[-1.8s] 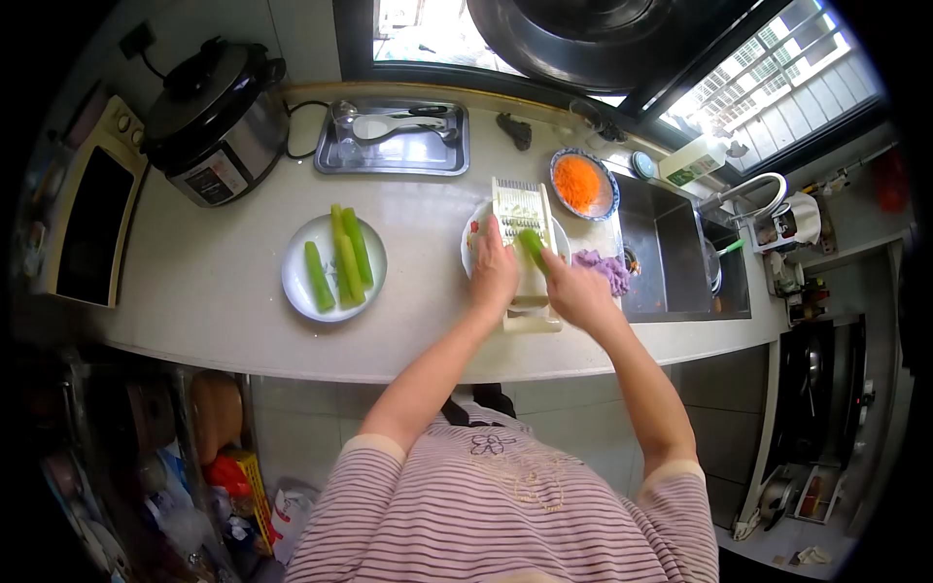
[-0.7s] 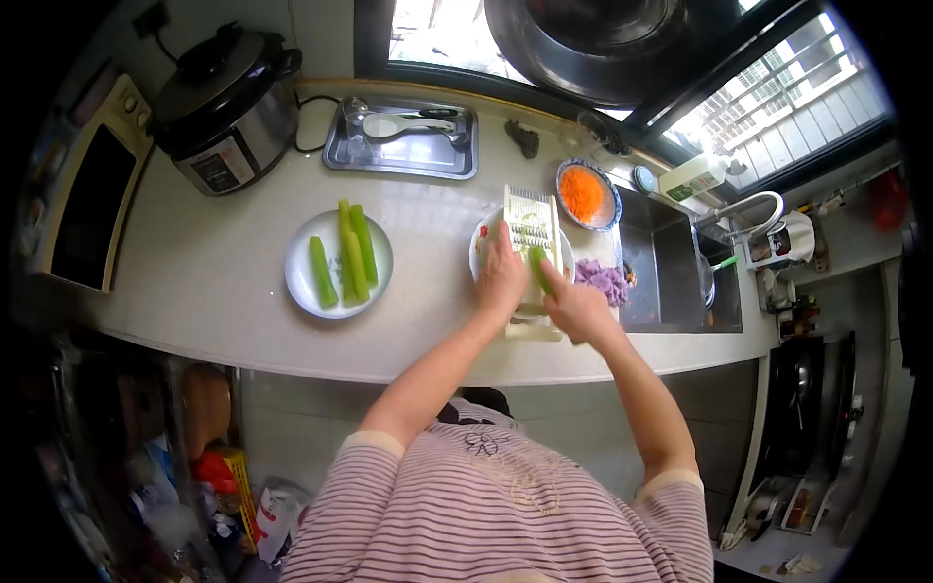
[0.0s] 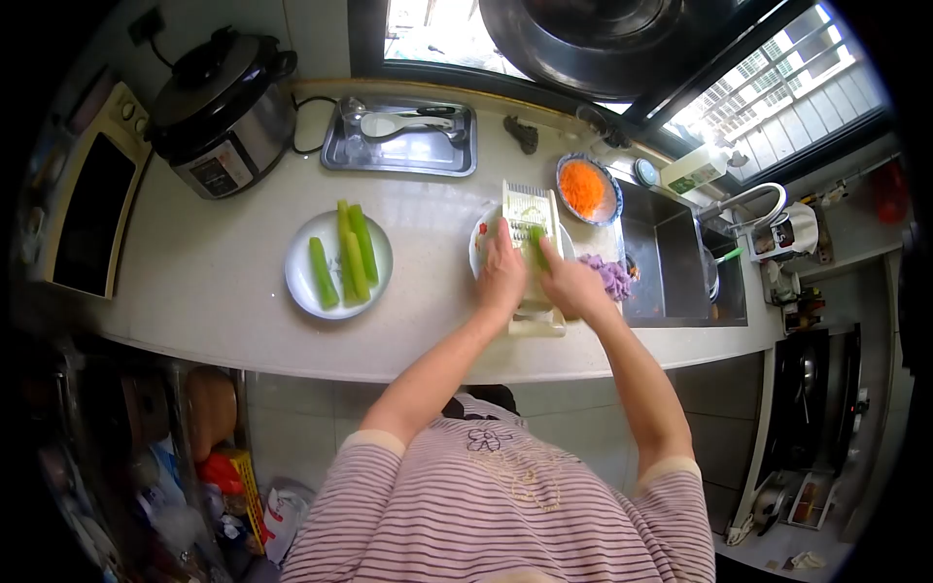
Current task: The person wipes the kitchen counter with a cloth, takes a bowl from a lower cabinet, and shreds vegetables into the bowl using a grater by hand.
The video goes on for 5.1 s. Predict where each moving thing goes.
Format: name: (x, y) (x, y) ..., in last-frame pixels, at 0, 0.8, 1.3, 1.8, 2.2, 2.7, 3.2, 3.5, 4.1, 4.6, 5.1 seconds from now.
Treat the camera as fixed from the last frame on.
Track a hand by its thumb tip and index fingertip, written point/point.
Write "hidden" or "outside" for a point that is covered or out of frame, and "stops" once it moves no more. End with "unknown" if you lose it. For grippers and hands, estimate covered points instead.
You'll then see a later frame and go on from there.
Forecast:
peeled green celtuce stalk: (541, 249) (543, 252) (543, 266) (542, 230) (545, 227) (558, 235) (549, 267) (547, 259) (541, 234) (544, 235) (551, 253)
left hand: (515, 252)/(501, 221) (514, 249)/(501, 221) (516, 254)/(500, 222) (557, 239)/(537, 201) (757, 407)/(805, 339) (640, 259)/(649, 198) (519, 250)/(502, 227) (516, 249)/(496, 222) (517, 250)/(498, 220) (513, 251)/(496, 221) (541, 238)/(537, 234)
right hand: (547, 276)/(547, 239) (549, 275)/(548, 240) (550, 293)/(548, 255) (544, 255)/(550, 220) (548, 258)/(552, 223) (559, 262)/(562, 228) (558, 286)/(558, 261) (557, 277)/(556, 252) (546, 253)/(548, 235) (553, 252)/(557, 224) (554, 276)/(562, 245)

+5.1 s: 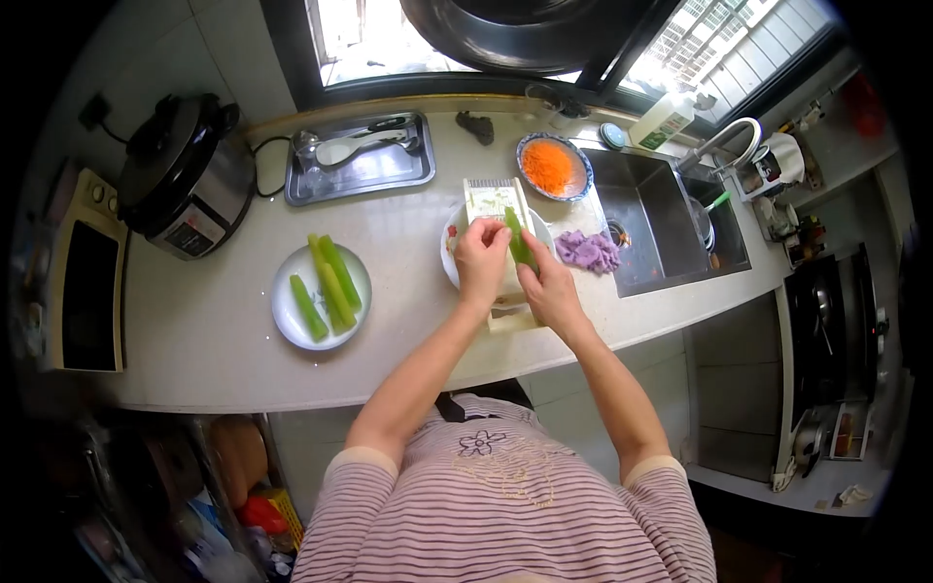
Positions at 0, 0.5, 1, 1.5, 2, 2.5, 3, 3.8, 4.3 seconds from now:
peeled green celtuce stalk: (519, 242) (534, 257) (521, 252) (507, 221) (541, 248) (526, 254) (523, 247) (526, 254) (522, 241)
left hand: (505, 230)/(500, 226) (481, 242)/(464, 227) (488, 246)/(466, 222) stops
right hand: (527, 265)/(529, 231) (544, 273)/(539, 242) (533, 268)/(527, 251) (517, 233)/(515, 221) (554, 266)/(551, 241) (541, 270)/(537, 256) (525, 240)/(524, 237) (549, 292)/(540, 258) (538, 266)/(540, 256)

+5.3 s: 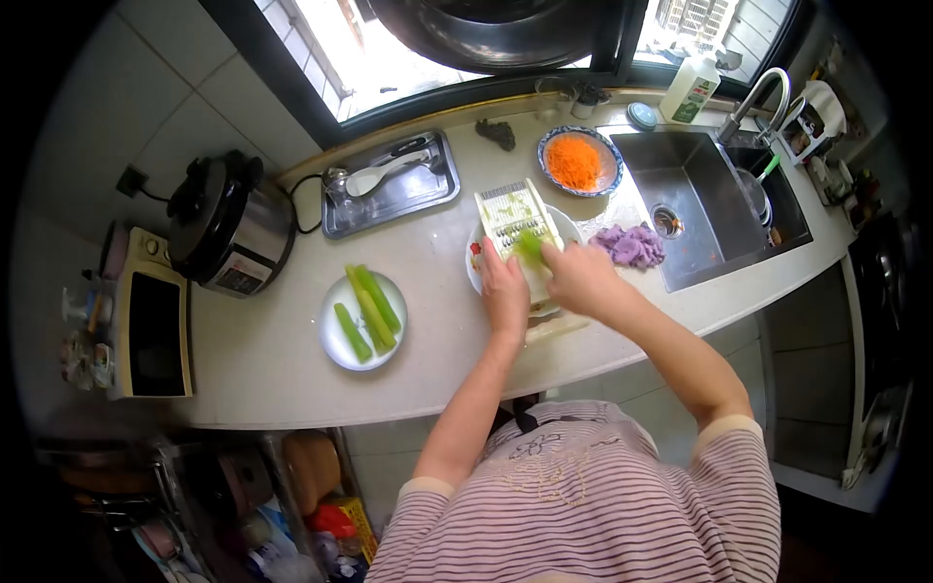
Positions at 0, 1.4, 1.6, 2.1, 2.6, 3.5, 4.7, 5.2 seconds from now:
cream plastic grater: (526, 255) (533, 259) (534, 259) (540, 257) (540, 257) (541, 218) (540, 181) (528, 181)
peeled green celtuce stalk: (534, 251) (572, 261) (573, 261) (573, 259) (577, 260) (587, 248) (588, 232) (579, 230)
left hand: (511, 257)/(484, 237) (506, 235)/(502, 225) (522, 210)/(520, 197) (525, 260)/(536, 246) (556, 257)/(558, 240) (545, 263)/(552, 248) (535, 252)/(531, 226) (542, 257)/(542, 245)
right hand: (557, 276)/(557, 262) (575, 292)/(585, 275) (574, 294)/(584, 279) (571, 292)/(583, 274) (572, 292)/(583, 275) (584, 280)/(594, 258) (584, 257)/(598, 238) (572, 256)/(585, 235)

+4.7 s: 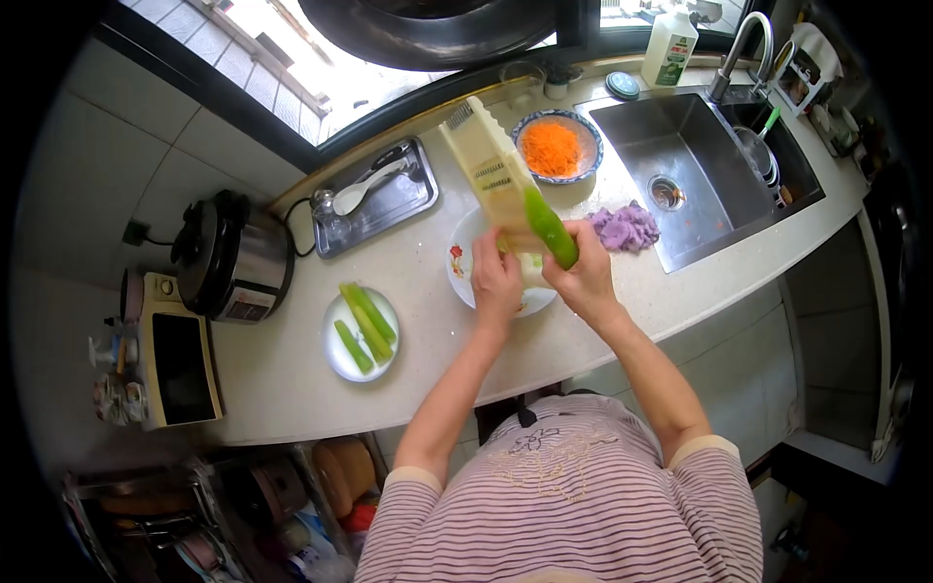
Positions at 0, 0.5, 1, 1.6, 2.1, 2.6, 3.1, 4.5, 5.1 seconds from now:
cream plastic grater: (497, 182) (482, 185) (531, 174) (529, 213) (497, 256) (499, 258) (494, 257) (506, 265) (505, 263)
peeled green celtuce stalk: (551, 229) (542, 228) (587, 201) (589, 218) (535, 242) (499, 237) (495, 264) (497, 248) (488, 231)
left hand: (506, 254)/(498, 228) (510, 260)/(508, 248) (488, 258)/(484, 237) (473, 253)/(471, 241) (483, 271)/(478, 255) (483, 274)/(461, 246) (477, 272)/(450, 249) (493, 281)/(467, 257) (495, 284)/(467, 259)
right hand: (551, 256)/(562, 234) (539, 256)/(548, 232) (568, 235)/(584, 218) (565, 257)/(578, 238) (547, 270)/(552, 240) (520, 258)/(515, 239) (508, 276)/(512, 267) (515, 263)/(506, 250) (509, 251)/(498, 234)

